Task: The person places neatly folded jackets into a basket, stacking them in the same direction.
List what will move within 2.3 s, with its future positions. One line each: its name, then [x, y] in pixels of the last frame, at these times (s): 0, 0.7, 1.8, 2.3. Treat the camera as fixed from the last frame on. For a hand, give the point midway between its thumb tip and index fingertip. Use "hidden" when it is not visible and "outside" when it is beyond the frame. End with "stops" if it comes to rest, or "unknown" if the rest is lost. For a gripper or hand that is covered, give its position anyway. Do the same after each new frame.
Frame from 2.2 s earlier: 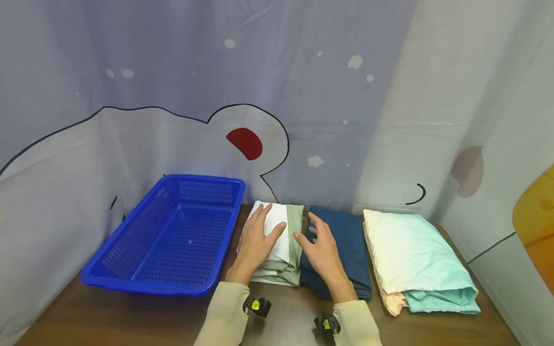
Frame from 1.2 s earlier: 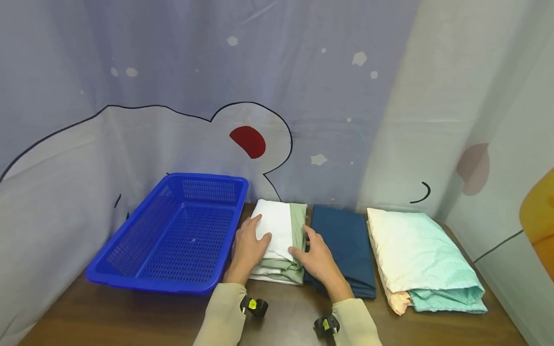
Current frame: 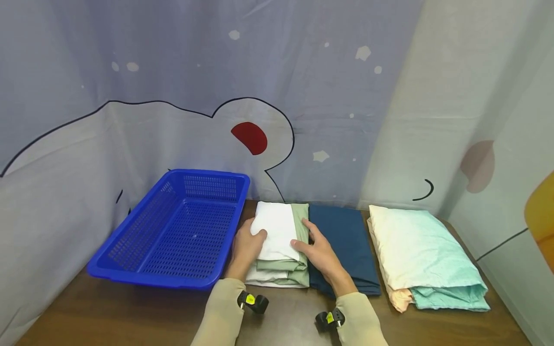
folded white and green jacket: [280, 242] [287, 232] [281, 224] [268, 222]
left hand: [256, 222] [264, 210] [259, 204] [246, 203]
right hand: [295, 228] [300, 220] [304, 212] [293, 211]

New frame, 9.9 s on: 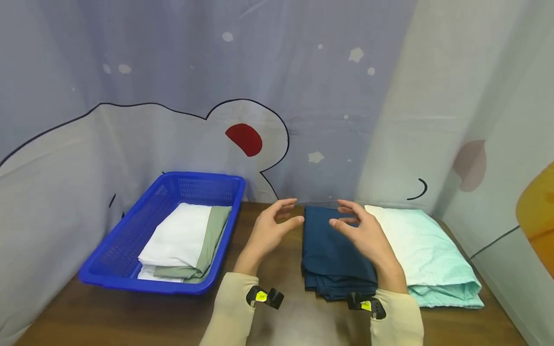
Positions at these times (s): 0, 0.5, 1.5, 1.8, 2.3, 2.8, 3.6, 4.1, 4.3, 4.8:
folded dark blue jacket: [338, 250] [338, 250] [338, 250] [337, 250] [324, 250] [317, 252] [310, 253] [308, 249] [307, 245] [305, 238]
left hand: [297, 208] [302, 213] [307, 226] [307, 231] [299, 234] [294, 237] [289, 235] [286, 230] [286, 227] [283, 221]
right hand: [331, 209] [339, 213] [345, 223] [345, 229] [338, 234] [332, 232] [323, 234] [323, 230] [324, 227] [323, 221]

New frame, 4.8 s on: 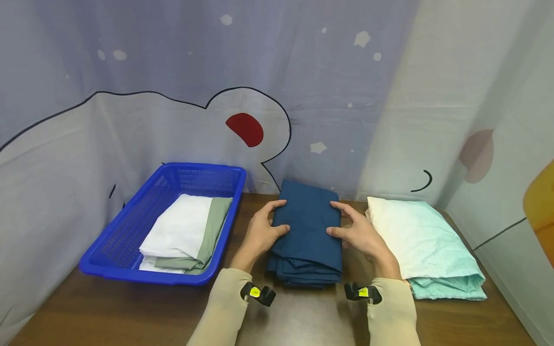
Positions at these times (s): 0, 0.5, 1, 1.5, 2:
folded dark blue jacket: [306, 232] [299, 225] [292, 220] [285, 218] [271, 216]
left hand: [285, 213] [277, 204] [270, 199] [261, 194] [245, 191]
right hand: [325, 214] [319, 209] [314, 206] [307, 205] [296, 202]

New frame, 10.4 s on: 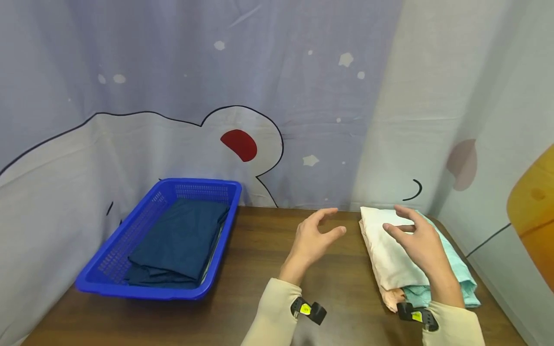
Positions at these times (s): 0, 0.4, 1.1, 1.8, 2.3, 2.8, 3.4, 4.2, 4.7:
folded peach and mint jacket: [413, 257] [413, 257] [410, 257] [388, 253] [378, 256] [371, 255] [359, 255] [355, 255] [352, 255]
left hand: [338, 218] [352, 231] [366, 252] [353, 246] [339, 243] [338, 248] [323, 239] [320, 238] [318, 233]
right hand: [384, 214] [397, 220] [426, 235] [415, 236] [403, 244] [395, 238] [381, 239] [375, 237] [374, 232]

